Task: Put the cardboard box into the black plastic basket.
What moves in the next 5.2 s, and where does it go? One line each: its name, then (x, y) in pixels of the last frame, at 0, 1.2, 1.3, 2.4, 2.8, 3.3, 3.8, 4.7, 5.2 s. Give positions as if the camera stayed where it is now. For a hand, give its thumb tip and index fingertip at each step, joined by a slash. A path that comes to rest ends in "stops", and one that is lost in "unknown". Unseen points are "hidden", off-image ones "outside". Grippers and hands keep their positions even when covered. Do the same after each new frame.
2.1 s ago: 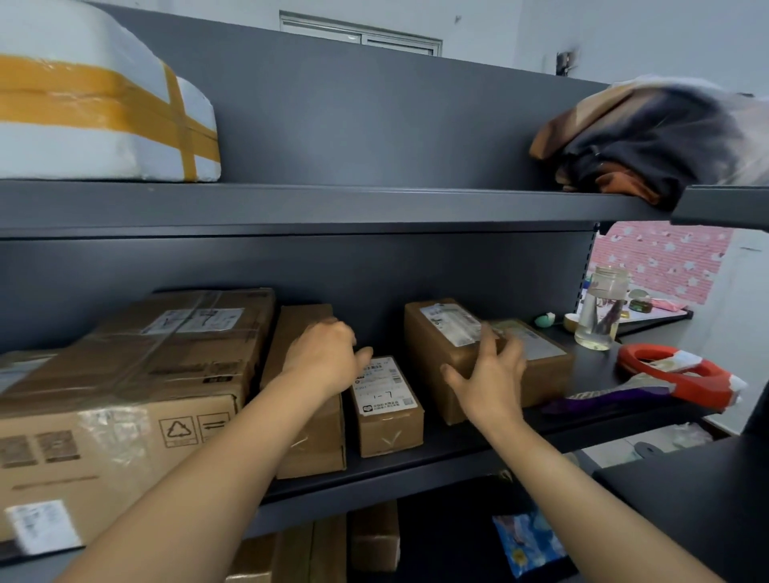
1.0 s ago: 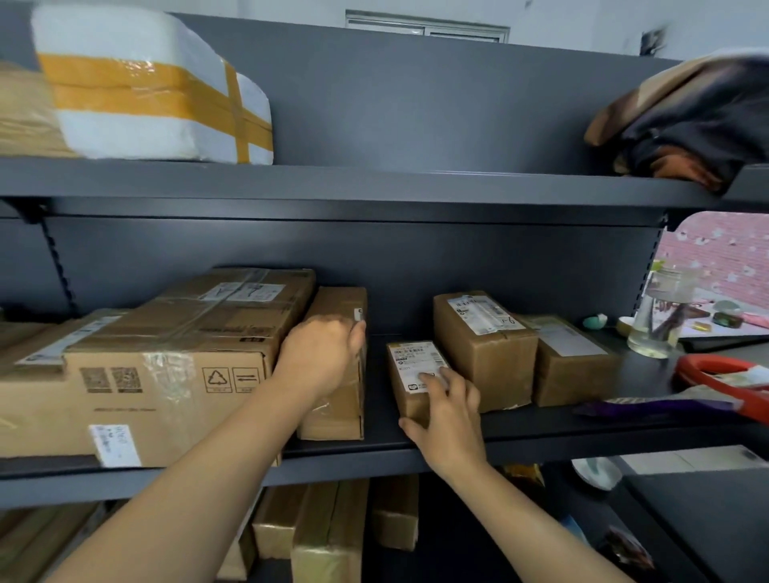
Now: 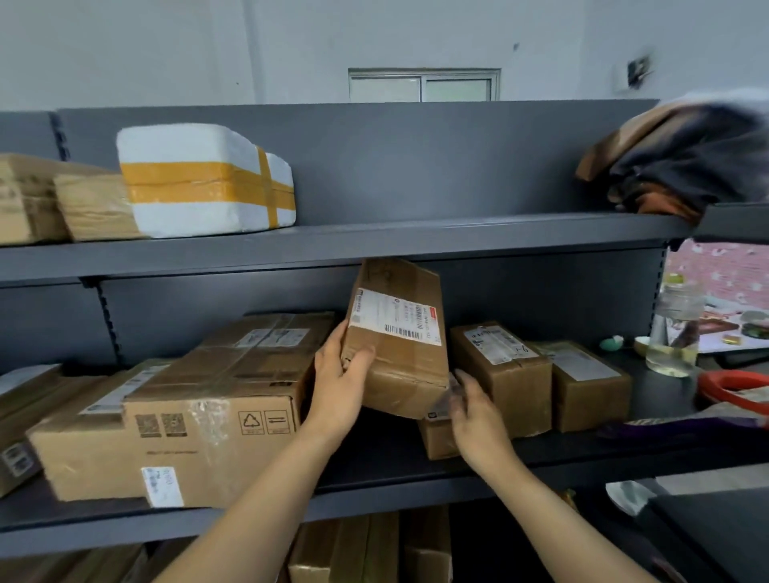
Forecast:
long cardboard box with white label: (396, 337) (360, 367) (361, 367) (376, 399) (364, 406) (359, 430) stops
large SF Express cardboard box: (231, 406) (231, 406) (231, 406) (240, 410) (237, 413) (241, 410) (256, 396) (260, 416) (259, 414)
left hand: (373, 341)/(353, 311) (391, 386)/(356, 346) (391, 387)/(359, 351) (285, 369)/(280, 380) (278, 367)/(274, 383) (158, 401)/(145, 377) (156, 479)/(152, 413) (145, 478)/(142, 395) (9, 453)/(20, 411)
right hand: (450, 393)/(451, 367) (361, 443)/(380, 365) (351, 452)/(381, 363) (368, 486)/(345, 399) (340, 408)/(343, 378) (209, 434)/(214, 385) (223, 478)/(227, 438) (209, 465)/(250, 390) (125, 465)/(124, 394)

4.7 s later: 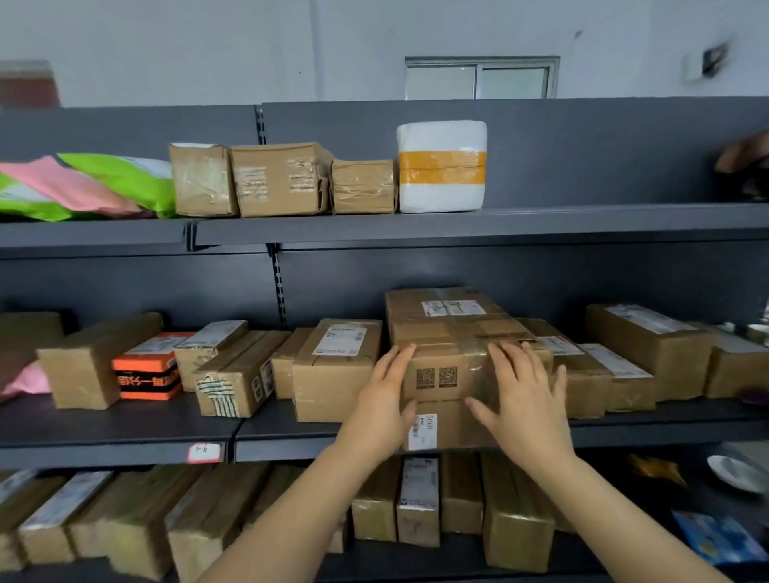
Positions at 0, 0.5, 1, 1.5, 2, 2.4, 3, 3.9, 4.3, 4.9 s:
large SF Express cardboard box: (463, 364) (463, 362) (435, 360) stops
medium cardboard box with white label: (336, 368) (336, 368) (323, 362) (318, 351) (319, 349) (316, 360) (312, 366) stops
slim cardboard box with red stamp: (288, 358) (288, 358) (288, 358) (288, 358) (288, 358) (288, 358) (282, 353) (293, 334) (240, 337) (253, 344)
left hand: (420, 397)/(413, 335) (297, 375)/(291, 346) (277, 357)/(281, 334) (288, 384)/(296, 354) (287, 384)/(290, 360) (290, 377)/(306, 362) (241, 390)/(246, 352) (238, 383)/(243, 350) (205, 318)/(219, 324) (215, 348)/(221, 325)
right hand: (468, 391)/(494, 336) (405, 387)/(407, 332) (306, 384)/(324, 345) (317, 412)/(326, 379) (300, 408)/(347, 365) (298, 394)/(332, 360) (257, 379)/(261, 344) (275, 317)/(291, 303) (220, 376)/(209, 355) (228, 367)/(243, 330)

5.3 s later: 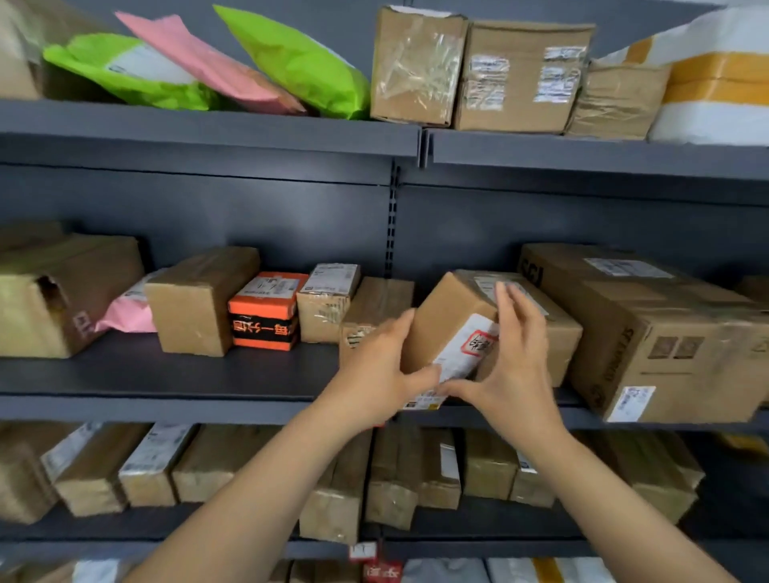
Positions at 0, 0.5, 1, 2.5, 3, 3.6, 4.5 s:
slim cardboard box with red stamp: (452, 338) (435, 513) outside hidden hidden hidden hidden
left hand: (443, 362)/(428, 309) (431, 524)/(465, 427) outside unknown
right hand: (437, 385)/(496, 282) (453, 546)/(485, 417) outside unknown

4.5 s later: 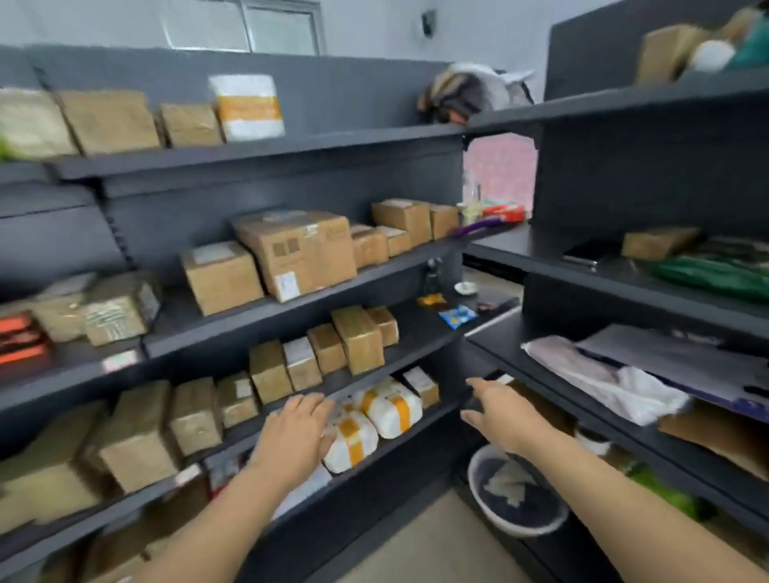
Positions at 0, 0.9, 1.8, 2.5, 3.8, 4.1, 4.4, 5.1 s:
cardboard box with striped tape and blue stamp: (121, 308) (121, 308) (130, 296) (146, 292) (116, 262) (118, 273) (109, 271) (91, 355)
left hand: (332, 449)/(328, 412) outside (67, 313)/(60, 287) (60, 312)/(55, 284) (102, 288)/(84, 269) (98, 301)/(79, 275) (90, 308)/(63, 267) outside/(17, 324)
right hand: (460, 407)/(466, 371) (67, 354)/(104, 311) (96, 304)/(124, 281) (121, 296)/(149, 268) (122, 282)/(131, 278) (106, 276)/(129, 251) (102, 279)/(126, 250) (80, 381)/(81, 292)

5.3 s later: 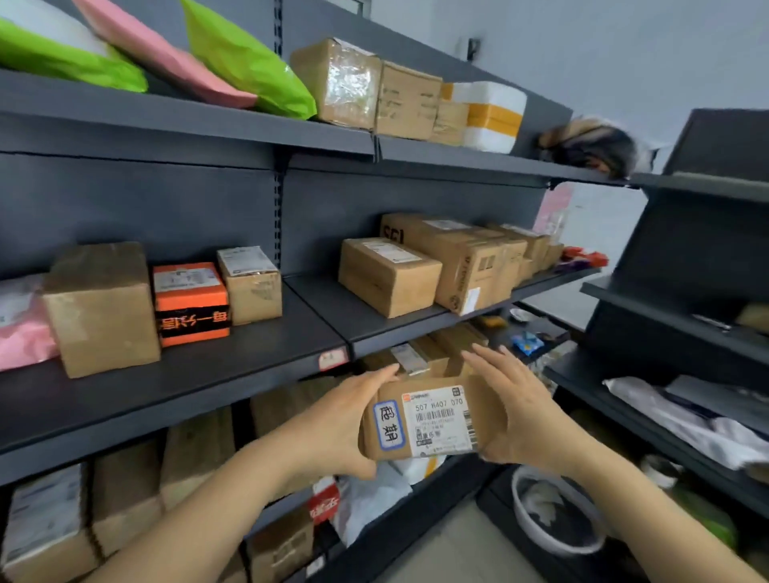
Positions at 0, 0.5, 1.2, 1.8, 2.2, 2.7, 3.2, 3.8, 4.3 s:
cardboard box with striped tape and blue stamp: (433, 418) outside outside outside outside outside outside outside hidden
left hand: (378, 465)/(395, 360) outside/(755, 500) outside outside outside outside outside outside outside
right hand: (474, 453)/(462, 349) outside outside outside outside outside outside outside outside

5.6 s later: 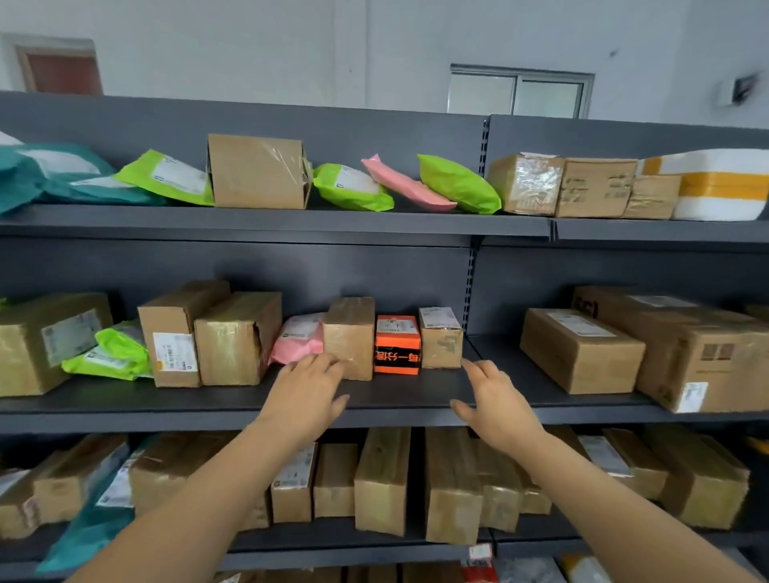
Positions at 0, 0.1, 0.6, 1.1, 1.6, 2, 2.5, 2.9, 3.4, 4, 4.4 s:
small taped cardboard box with white label: (440, 337) (440, 337) (441, 333) (464, 335) (489, 339) stops
orange and black box: (398, 344) (398, 344) (398, 344) (398, 344) (395, 341) (408, 340) (440, 345) (443, 335) stops
tall brown cardboard box with red stamp: (350, 337) (350, 337) (359, 331) (355, 332) (352, 330) (350, 332) (356, 330) (374, 341) (359, 319) (375, 307) (370, 312)
left hand: (353, 388)/(352, 356) (353, 373)/(355, 339) (383, 318)/(371, 297) (385, 326)/(363, 322) (369, 310)/(366, 324) (379, 333)/(364, 312) (369, 326)/(359, 308) (342, 310)/(347, 318) (316, 312)/(326, 323) (339, 316)/(338, 308) (366, 333)/(346, 307)
right hand: (450, 395)/(461, 350) (440, 376)/(451, 342) (420, 325)/(450, 304) (451, 334)/(470, 318) (397, 338)/(403, 307) (385, 350)/(396, 329) (426, 368)/(444, 349) (417, 339)/(419, 311) (387, 333)/(399, 308) (384, 299)/(391, 291) (376, 337)/(403, 284)

